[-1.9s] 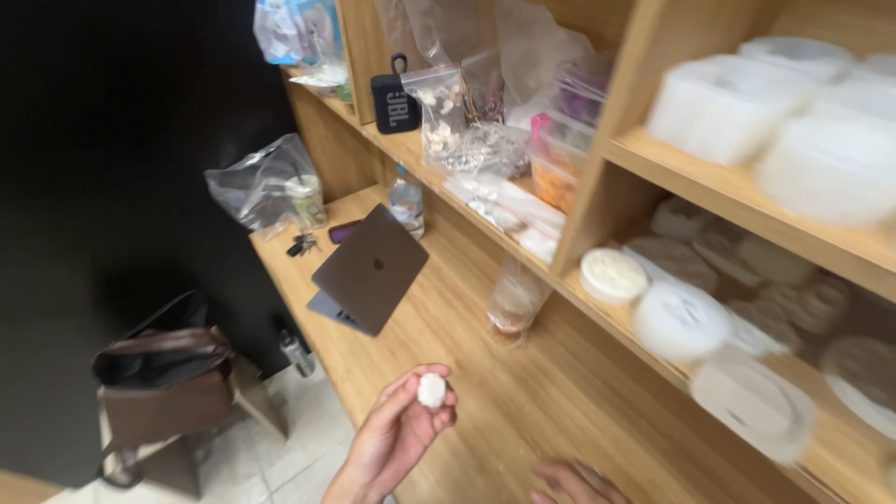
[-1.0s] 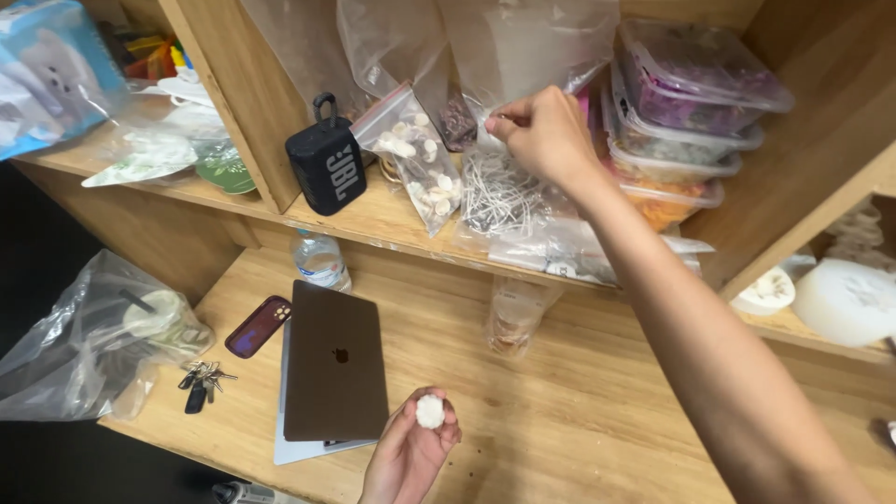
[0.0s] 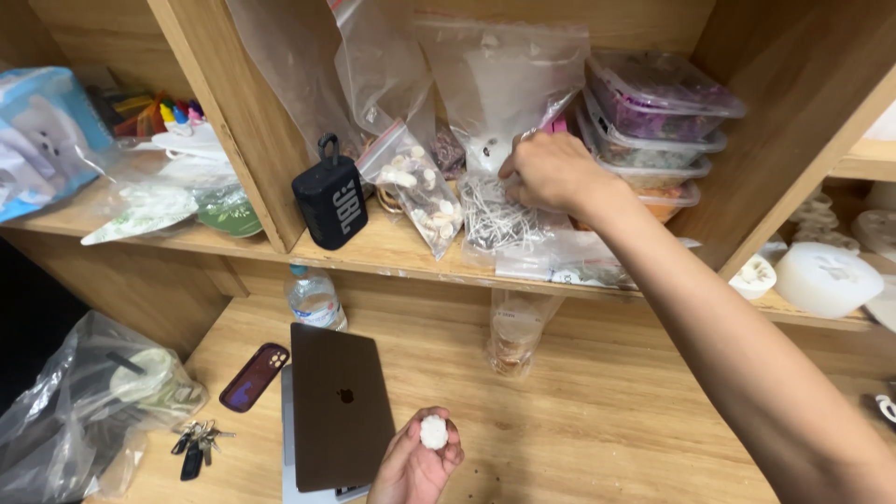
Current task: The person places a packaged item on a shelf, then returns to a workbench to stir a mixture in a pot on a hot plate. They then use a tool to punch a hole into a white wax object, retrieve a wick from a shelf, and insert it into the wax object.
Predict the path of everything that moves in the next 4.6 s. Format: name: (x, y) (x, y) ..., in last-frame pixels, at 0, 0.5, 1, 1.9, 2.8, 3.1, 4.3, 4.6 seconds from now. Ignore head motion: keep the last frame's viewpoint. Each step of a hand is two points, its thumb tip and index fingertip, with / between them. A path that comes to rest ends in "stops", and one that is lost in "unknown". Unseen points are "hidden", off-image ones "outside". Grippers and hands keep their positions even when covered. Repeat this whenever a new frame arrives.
small white wax flower: (434, 431) (431, 412) (440, 404) outside outside outside outside outside
white candle wick with metal tab: hidden (509, 148) (531, 109) outside outside outside outside outside
left hand: (412, 421)/(440, 413) (409, 401)/(438, 394) (419, 395)/(448, 387) (843, 475)/(863, 493) outside outside outside outside
right hand: (519, 193)/(510, 176) (519, 144)/(522, 141) (527, 111)/(518, 93) outside outside outside outside outside

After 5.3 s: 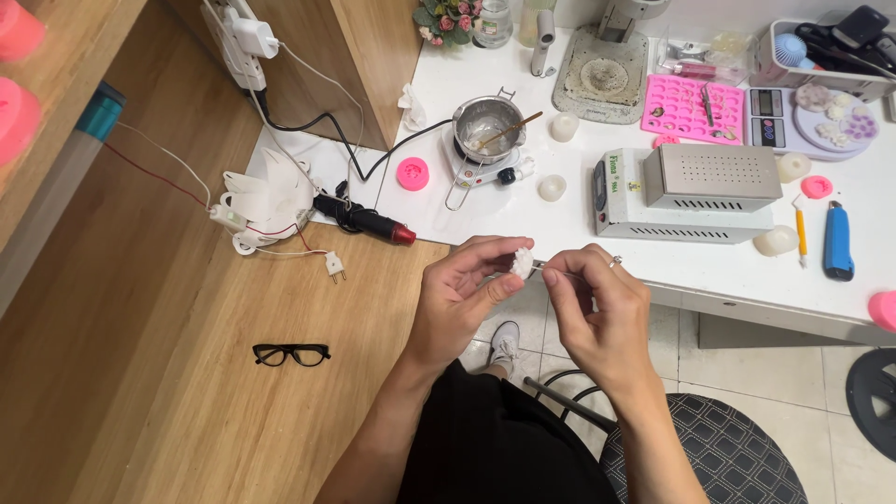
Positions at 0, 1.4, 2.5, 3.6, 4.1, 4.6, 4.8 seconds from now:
small white wax flower: (522, 263) (537, 285) (520, 276) (607, 256) (670, 158) (667, 154) (684, 159)
white candle wick with metal tab: (560, 263) (504, 266) (516, 227) (605, 201) (663, 179) (700, 166) (708, 163)
left hand: (520, 281)/(526, 244) (509, 260)/(504, 260) (511, 294)/(509, 261) (601, 274)/(602, 248) (662, 181)/(671, 145) (670, 175)/(677, 150) (688, 178)/(693, 152)
right hand: (549, 270)/(552, 271) (521, 300)/(531, 271) (528, 293)/(533, 265) (611, 268)/(620, 245) (694, 228)/(718, 197) unknown

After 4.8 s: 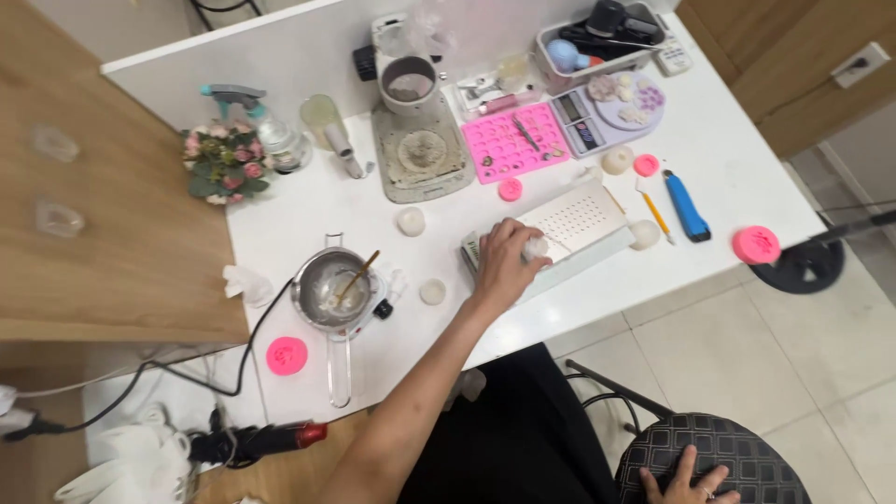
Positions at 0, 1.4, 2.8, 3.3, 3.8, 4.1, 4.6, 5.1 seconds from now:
small white wax flower: (535, 248) (551, 218) hidden hidden hidden hidden (561, 101) (564, 155)
white candle wick with metal tab: (557, 244) (571, 200) (580, 139) (586, 105) (613, 88) (592, 125) (595, 78) (602, 162)
left hand: (548, 265)/(539, 238) (571, 207)/(570, 205) (575, 171)/(575, 171) (592, 123)/(591, 123) (613, 99)/(614, 101) (565, 127)/(563, 122) (592, 85)/(592, 87) (584, 165)/(576, 168)
right hand: (641, 468)/(692, 447) (617, 194)/(620, 172) (598, 168)/(585, 166) (597, 119)/(589, 114) (627, 104)/(615, 97) (610, 126)/(600, 122) (614, 90)/(608, 78) (622, 153)/(609, 154)

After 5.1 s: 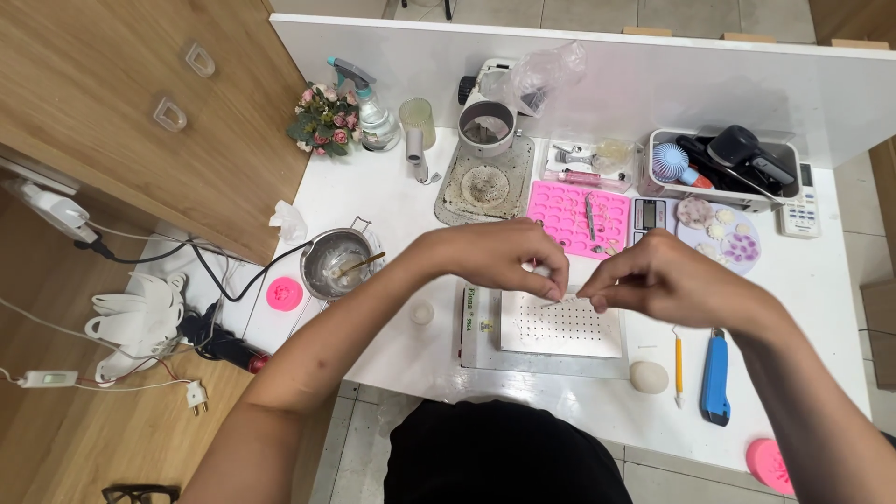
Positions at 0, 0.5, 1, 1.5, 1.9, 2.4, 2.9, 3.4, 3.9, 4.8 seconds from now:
small white wax flower: (539, 269) (544, 263) (550, 256) (557, 247) (571, 228) (563, 251) (564, 262) (563, 276) (560, 259) (551, 277)
white candle wick with metal tab: (573, 294) (574, 237) (574, 240) (573, 247) (585, 243) (577, 245) (575, 254) (569, 265) (571, 256) (556, 266)
left hand: (550, 289)/(546, 286) (561, 248)/(569, 248) (562, 240)/(570, 250) (564, 244)/(558, 245) (562, 242)/(556, 234) (558, 250)/(554, 245) (561, 259)/(553, 254) (562, 271)/(551, 270) (547, 253)/(544, 256) (544, 274)/(540, 272)
right hand: (598, 297)/(585, 291) (605, 256)/(598, 244) (614, 261)/(589, 233) (583, 255)/(585, 255) (600, 253)/(600, 249) (592, 255)/(594, 245) (589, 263)/(590, 256) (580, 273)/(582, 263) (577, 257)/(584, 262) (571, 271)/(572, 267)

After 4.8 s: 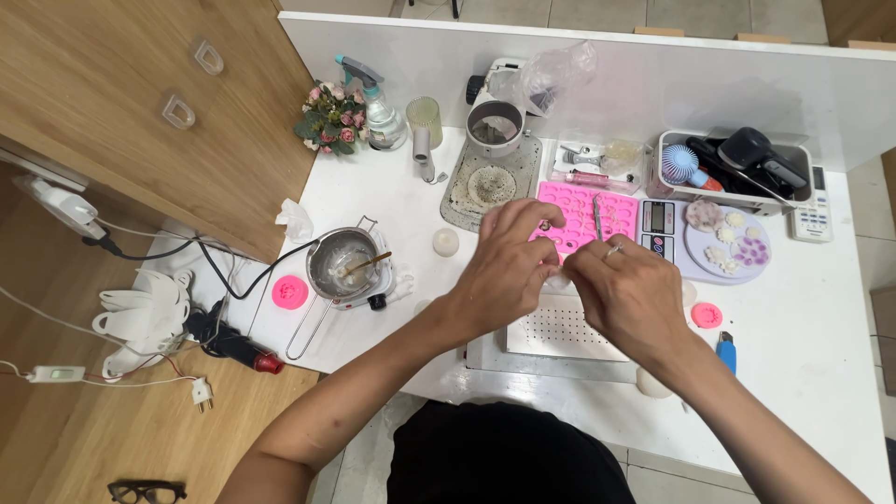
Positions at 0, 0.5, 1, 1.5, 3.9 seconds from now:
small white wax flower: (557, 280) (520, 255) (408, 279) (523, 321) hidden
white candle wick with metal tab: (563, 269) (538, 257) (469, 277) (689, 322) hidden
left hand: (551, 277)/(546, 275) (531, 290)/(527, 231) (421, 293)/(417, 255) (529, 333)/(521, 307) outside
right hand: (577, 274)/(578, 271) (555, 268)/(543, 253) (492, 286)/(463, 226) (692, 326)/(696, 315) unknown

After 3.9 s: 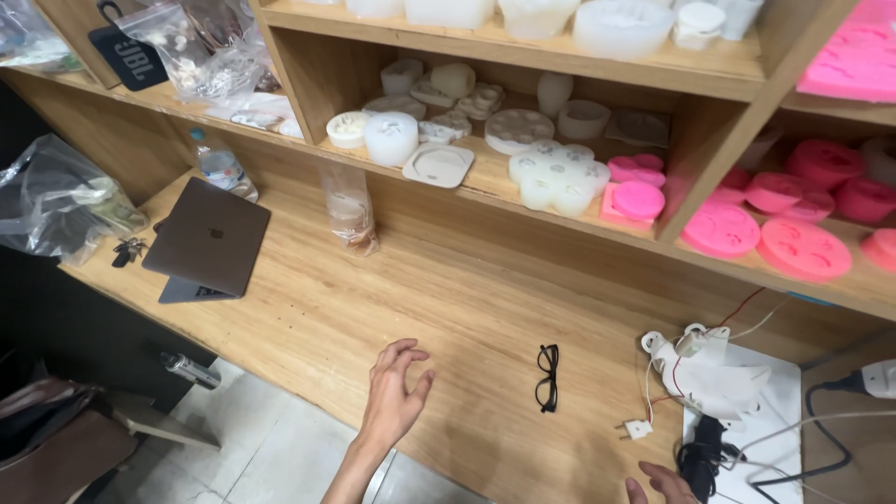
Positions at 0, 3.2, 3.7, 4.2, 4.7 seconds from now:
small clear packet with printed white card: hidden (92, 19) (74, 1) outside (169, 227)
left hand: (429, 368)/(424, 353) (93, 31)/(90, 13) outside outside (188, 211)/(194, 193)

